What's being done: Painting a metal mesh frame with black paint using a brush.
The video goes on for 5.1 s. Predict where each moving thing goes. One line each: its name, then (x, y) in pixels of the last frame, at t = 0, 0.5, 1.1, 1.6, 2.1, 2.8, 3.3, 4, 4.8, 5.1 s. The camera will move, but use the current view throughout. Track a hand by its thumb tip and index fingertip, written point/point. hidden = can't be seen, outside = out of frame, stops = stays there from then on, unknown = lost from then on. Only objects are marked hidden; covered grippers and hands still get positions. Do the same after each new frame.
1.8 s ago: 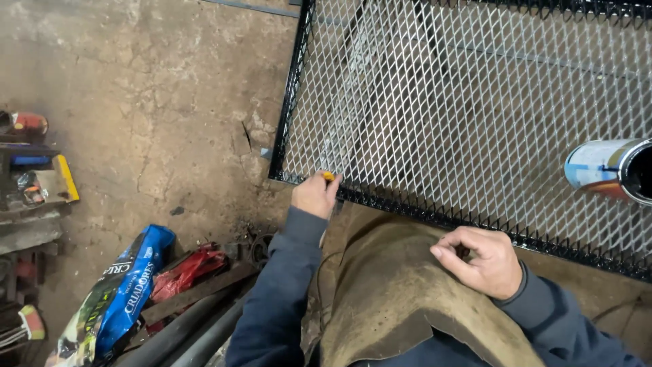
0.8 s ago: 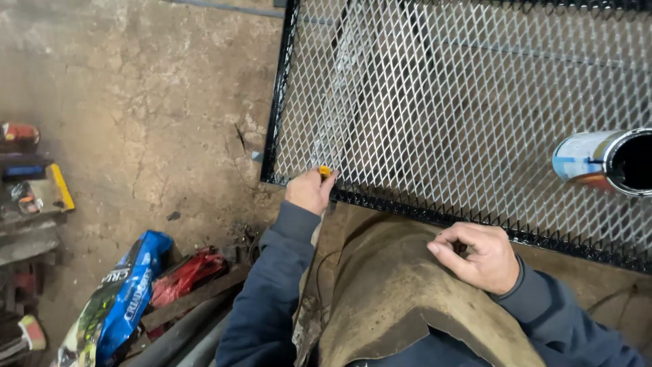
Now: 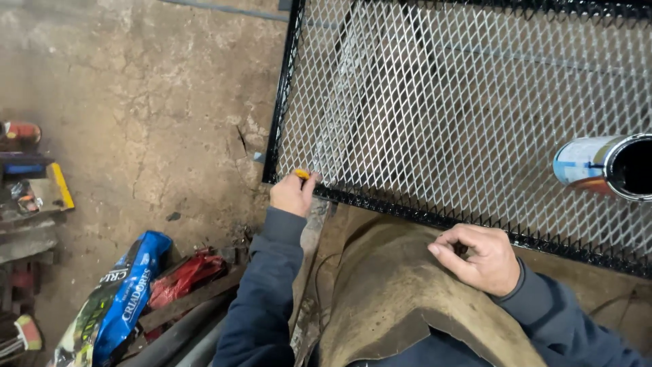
yellow-handled paintbrush: (304, 176) (327, 216) (334, 211) (322, 209) (342, 218) (321, 205) (349, 217) (499, 155) (578, 140) (571, 141)
left hand: (320, 177)/(306, 184) (331, 218)/(326, 206) (342, 223)/(336, 204) (329, 214)/(324, 201) (340, 218)/(337, 208) (330, 207)/(331, 199) (353, 218)/(354, 209) (482, 163)/(484, 146) (576, 146)/(579, 132) (571, 146)/(572, 133)
right hand: (435, 250)/(441, 245) (435, 250)/(442, 246) (432, 252)/(437, 247) (430, 253)/(436, 248) (431, 251)/(436, 246) (429, 252)/(435, 247) (431, 254)/(437, 249) (452, 258)/(459, 260) (518, 256)/(523, 259) (517, 256)/(523, 260)

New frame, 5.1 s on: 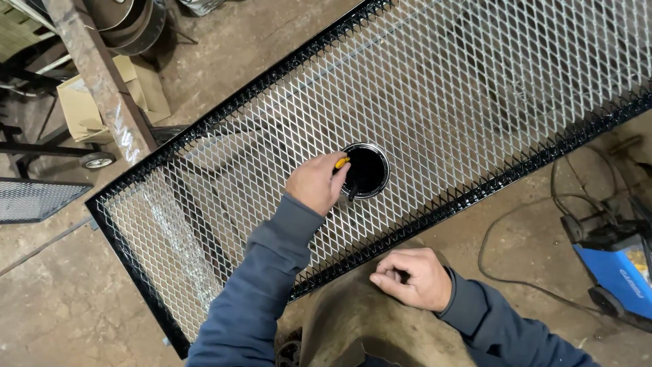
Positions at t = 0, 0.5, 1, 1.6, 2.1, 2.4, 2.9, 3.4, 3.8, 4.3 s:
yellow-handled paintbrush: (345, 162) (343, 166) (284, 225) outside (209, 346) (207, 346) (206, 342) (211, 346) (211, 322) (202, 316)
left hand: (347, 166)/(342, 155) (344, 172)/(340, 159) (243, 244)/(263, 234) outside (210, 335)/(206, 338) (208, 335)/(205, 339) (207, 335)/(203, 338) (211, 334)/(208, 338) (213, 317)/(209, 325) (210, 310)/(205, 321)
right hand: (375, 277)/(383, 276) (375, 280)/(382, 278) (344, 303)/(350, 300) (310, 341)/(312, 333) (307, 345)/(310, 335) stops

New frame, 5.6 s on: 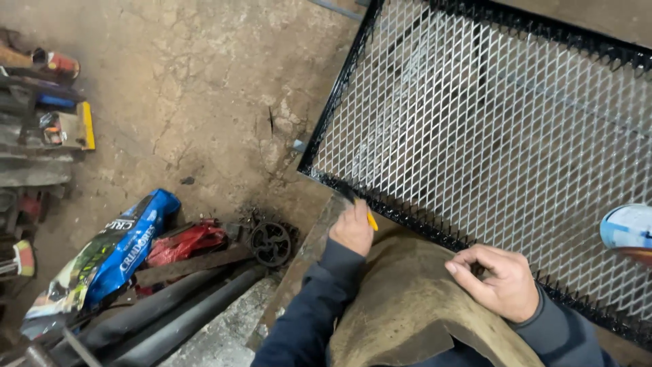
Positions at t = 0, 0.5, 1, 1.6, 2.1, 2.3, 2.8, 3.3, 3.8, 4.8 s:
yellow-handled paintbrush: (363, 209) (368, 212) (328, 192) (315, 182) (342, 200) (322, 191) (354, 203) (392, 215) (397, 212) (461, 241)
left hand: (366, 210)/(361, 202) (368, 221)/(365, 207) (340, 192)/(341, 187) (325, 182)/(322, 178) (348, 197)/(343, 196) (341, 193)/(336, 194) (362, 207)/(359, 205) (398, 214)/(391, 217) (415, 219)/(405, 219) (476, 248)/(465, 249)
right hand: (451, 266)/(456, 261) (450, 265)/(455, 260) (449, 266)/(455, 262) (450, 262)/(455, 260) (449, 268)/(455, 265) (454, 275)/(462, 273) (520, 279)/(527, 282) (529, 297)/(536, 298) (509, 325)/(517, 328) (492, 337)/(500, 343)

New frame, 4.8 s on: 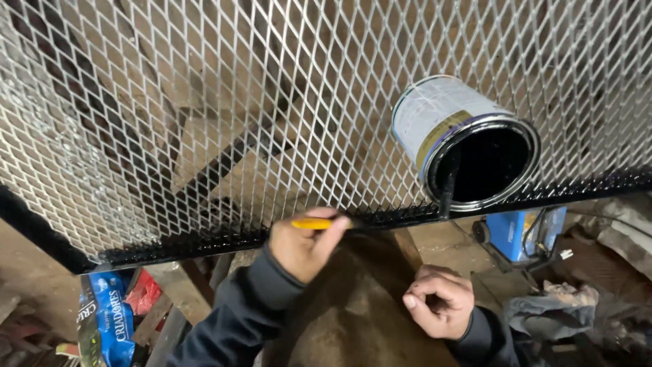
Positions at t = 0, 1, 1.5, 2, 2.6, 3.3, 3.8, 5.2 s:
yellow-handled paintbrush: (326, 224) (382, 228) (404, 223) (363, 228) (327, 246) (270, 244) (302, 232) (209, 232)
left hand: (343, 223)/(338, 224) (395, 226)/(390, 233) (430, 227)/(419, 232) (377, 228)/(375, 222) (338, 242)/(339, 239) (285, 241)/(285, 238) (311, 230)/(309, 232) (217, 227)/(211, 236)
right hand: (408, 292)/(416, 296) (408, 302)/(415, 306) (413, 301)/(423, 304) (408, 297)/(418, 300) (399, 303)/(409, 305) (404, 298)/(411, 299) (404, 297)/(412, 297) (398, 297)/(406, 298)

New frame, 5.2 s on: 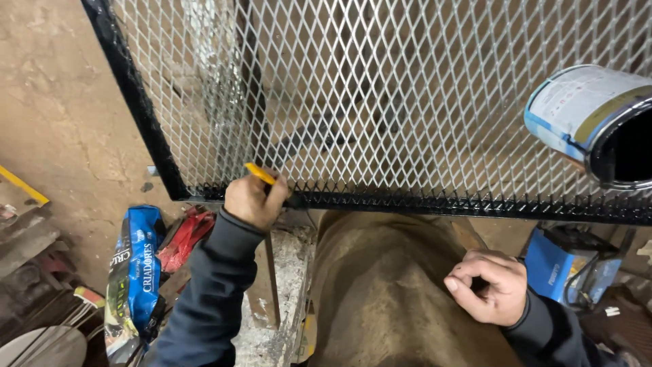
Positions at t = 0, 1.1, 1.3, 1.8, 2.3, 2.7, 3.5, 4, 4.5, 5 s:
yellow-handled paintbrush: (273, 182) (230, 179) (222, 176) (225, 180) (209, 188) (242, 193) (608, 63) (574, 35) (559, 33) (554, 39)
left hand: (282, 179)/(273, 188) (238, 178)/(230, 187) (236, 177)/(226, 186) (234, 179)/(218, 196) (221, 187)/(205, 199) (242, 195)/(246, 180) (597, 87)/(612, 51) (578, 50)/(582, 20) (563, 46)/(566, 17) (557, 53)/(560, 22)
right hand: (448, 276)/(458, 278) (436, 282)/(446, 281) (433, 282)/(442, 282) (426, 281)/(434, 282) (422, 275)/(430, 276) (416, 261)/(427, 262) (489, 255)/(501, 262) (497, 248)/(509, 253) (494, 243)/(505, 247) (494, 246)/(504, 250)

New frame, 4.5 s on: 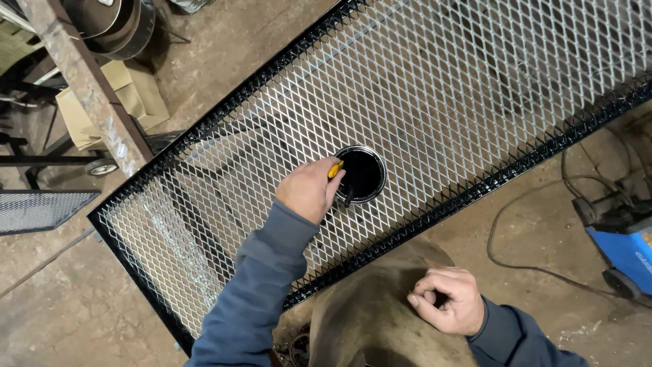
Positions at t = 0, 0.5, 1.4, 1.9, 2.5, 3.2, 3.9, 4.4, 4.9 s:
yellow-handled paintbrush: (337, 168) (337, 171) outside outside outside outside (251, 363) (243, 360) (251, 359)
left hand: (343, 172)/(336, 161) (342, 176)/(336, 164) outside outside outside (209, 365)/(207, 366) (262, 365)/(243, 359) (248, 363)/(233, 358) (250, 363)/(240, 354)
right hand: (413, 296)/(422, 296) (414, 298)/(421, 299) (356, 334)/(360, 330) (336, 363)/(339, 358) outside/(332, 362) outside/(332, 361) outside (328, 362)/(331, 356) (332, 349)/(334, 342)

